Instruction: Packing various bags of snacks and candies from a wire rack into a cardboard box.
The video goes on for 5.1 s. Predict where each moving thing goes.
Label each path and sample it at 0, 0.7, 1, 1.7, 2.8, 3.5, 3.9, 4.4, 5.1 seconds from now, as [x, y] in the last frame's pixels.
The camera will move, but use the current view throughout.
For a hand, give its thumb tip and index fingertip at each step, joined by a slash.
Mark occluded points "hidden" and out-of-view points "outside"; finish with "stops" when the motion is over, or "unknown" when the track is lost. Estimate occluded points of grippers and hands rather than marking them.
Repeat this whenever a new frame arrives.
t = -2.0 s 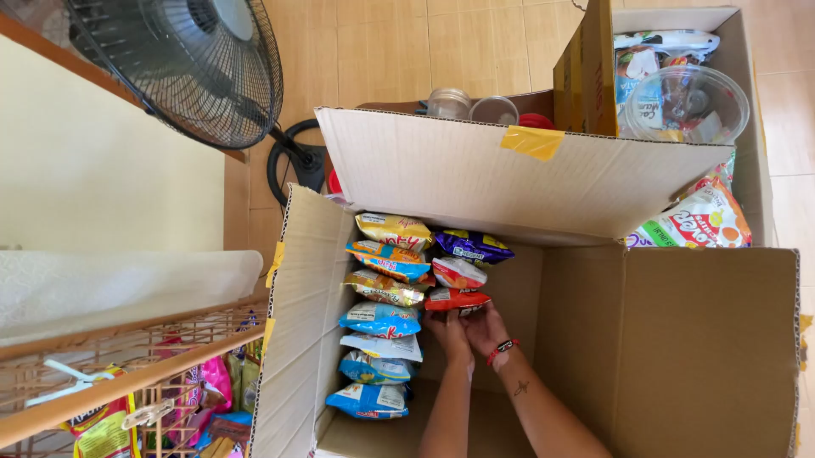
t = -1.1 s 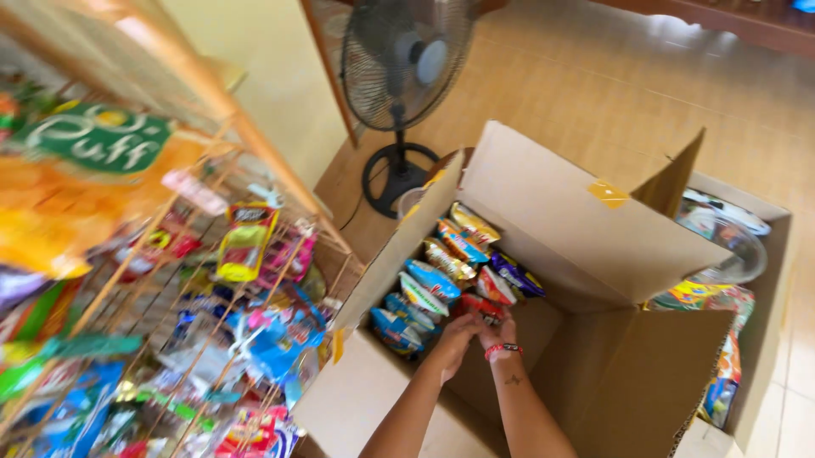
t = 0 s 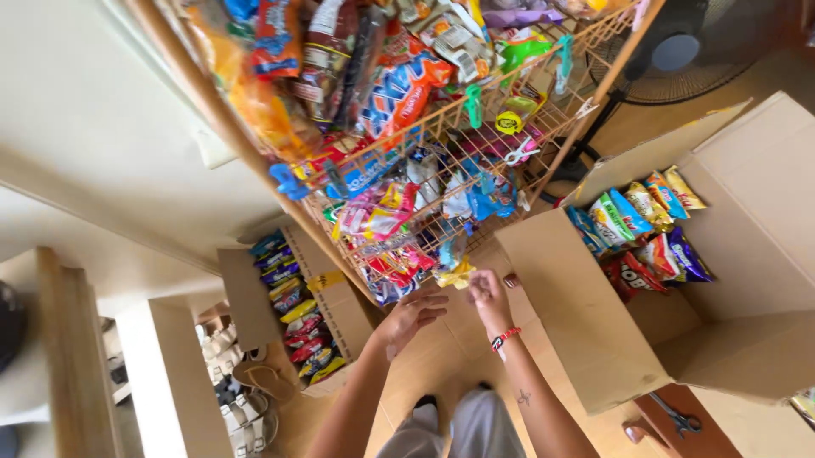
orange and green O-Puff bag: hidden outside outside outside [569, 54] [580, 116] [569, 110] [441, 70] [447, 133]
purple O-Puff bag: [520, 13] [520, 13] [520, 13] [520, 13] [520, 13] [520, 13] [520, 13] [494, 30] outside
left hand: [428, 298]/[438, 289] [366, 287]/[372, 277] [390, 278]/[396, 284] [513, 25]/[527, 11] [541, 93]/[524, 15] [540, 71]/[545, 92] [554, 34]/[550, 38] [373, 35]/[391, 41] [379, 86]/[398, 94]
right hand: [472, 287]/[473, 279] [408, 268]/[402, 257] [467, 261]/[440, 249] [572, 7]/outside [618, 83]/outside [695, 26]/[627, 42] [648, 38]/[630, 65] [503, 15]/outside outside

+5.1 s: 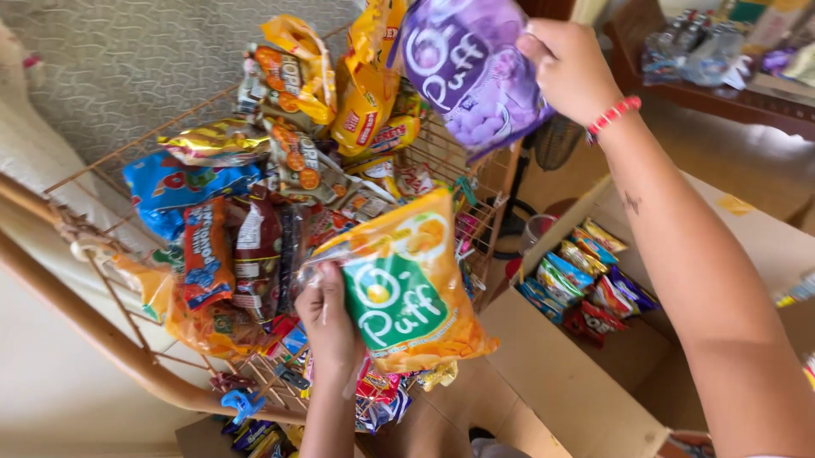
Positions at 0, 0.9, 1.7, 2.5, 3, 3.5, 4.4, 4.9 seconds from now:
orange and green O-Puff bag: [399, 290] [597, 344] [608, 356] [614, 294] [606, 324] [617, 323] [654, 317] [643, 323]
purple O-Puff bag: [474, 70] [647, 267] [683, 282] [705, 306] [691, 315] [685, 305] [668, 343] [681, 334]
left hand: [325, 273]/[345, 272] [654, 293]/[644, 291] [643, 291]/[637, 299] [627, 247]/[629, 258] [628, 276]/[627, 291] [633, 284]/[638, 289] [674, 306]/[675, 291] [635, 317]/[653, 300]
right hand: [521, 49]/[518, 53] [663, 276]/[652, 258] [676, 267]/[686, 263] [711, 301]/[711, 289] [694, 334]/[700, 329] [672, 326]/[701, 313] [652, 351]/[642, 339] [682, 330]/[676, 317]

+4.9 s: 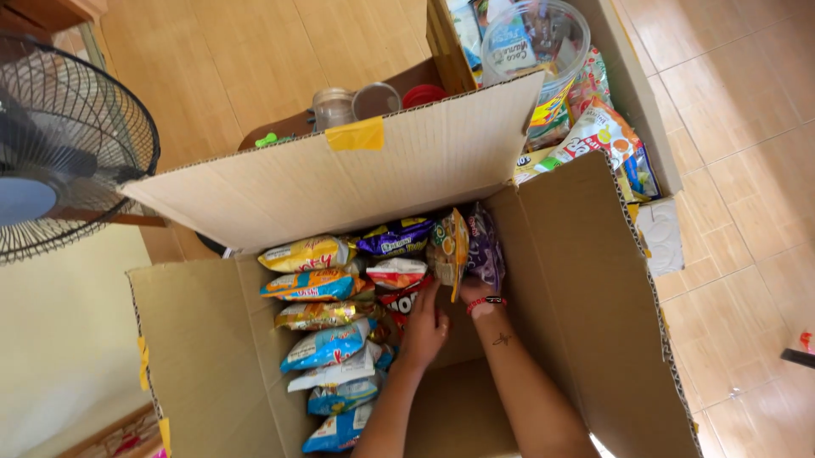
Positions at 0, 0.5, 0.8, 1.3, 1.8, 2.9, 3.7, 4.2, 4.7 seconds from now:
red Moby snack bag: [401, 304] [417, 313] [414, 294] [407, 299] [417, 308] stops
left hand: [442, 313]/[435, 274] [417, 320]/[396, 291] [408, 314]/[403, 296] [396, 326]/[398, 314] [410, 383]/[411, 367] unknown
right hand: [482, 240]/[463, 228] [438, 312]/[419, 306] [431, 300]/[416, 294] [426, 288]/[409, 284] [454, 328]/[450, 329] unknown

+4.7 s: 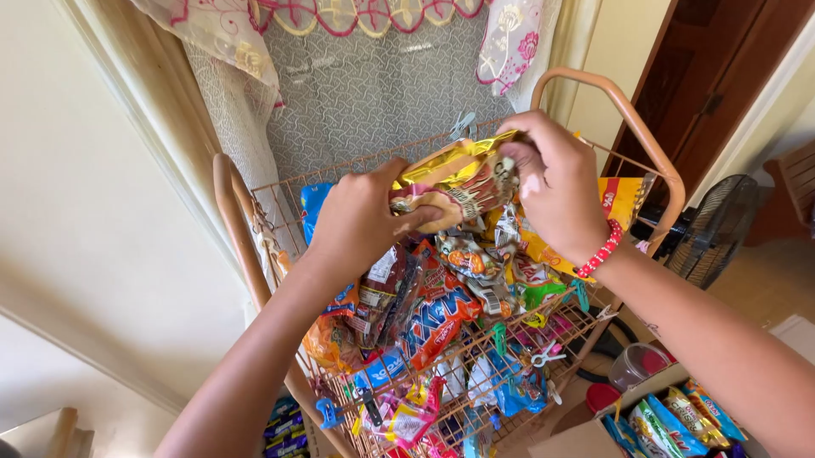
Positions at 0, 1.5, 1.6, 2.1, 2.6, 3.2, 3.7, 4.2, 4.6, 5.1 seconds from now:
gold Crispy Patata bag: [456, 182] [550, 385] [583, 416] outside outside outside outside outside outside outside
left hand: [426, 216]/[403, 173] [523, 438]/[520, 364] outside/[565, 388] outside/[736, 451] outside outside/[670, 446] outside outside outside outside
right hand: [510, 151]/[500, 136] [546, 362]/[552, 346] [579, 401]/[598, 405] outside outside outside outside outside outside outside

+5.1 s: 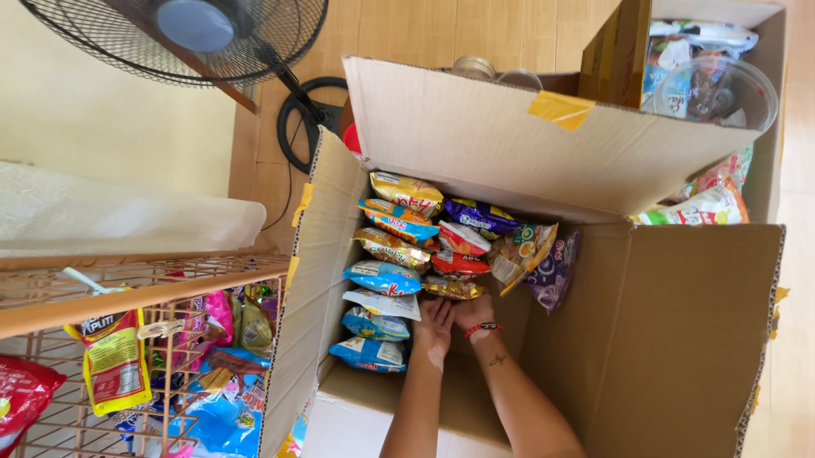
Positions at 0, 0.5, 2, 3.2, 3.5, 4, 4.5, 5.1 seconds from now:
right hand: [482, 279]/[457, 269] [495, 293]/[492, 296] unknown

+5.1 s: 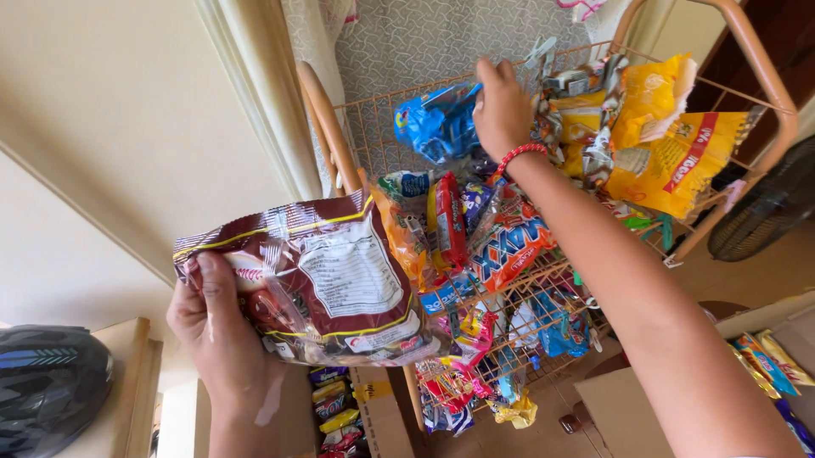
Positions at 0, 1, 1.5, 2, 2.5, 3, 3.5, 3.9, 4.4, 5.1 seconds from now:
maroon candy bag: [318, 282] [297, 295] [374, 262] [452, 280] [654, 393] outside [789, 417] outside outside outside
bright blue candy bag: [441, 122] [441, 136] [514, 76] [666, 37] [789, 273] outside outside outside outside outside
left hand: [201, 258]/[237, 265] [189, 279]/[217, 265] [282, 237]/[305, 234] [374, 227]/[394, 232] [619, 298]/[624, 314] [733, 409]/[737, 434] [763, 372]/[764, 379] outside outside outside
right hand: [486, 93]/[481, 77] [470, 148]/[441, 119] [502, 111]/[519, 57] [675, 14]/outside [788, 301]/[788, 287] outside outside outside outside outside

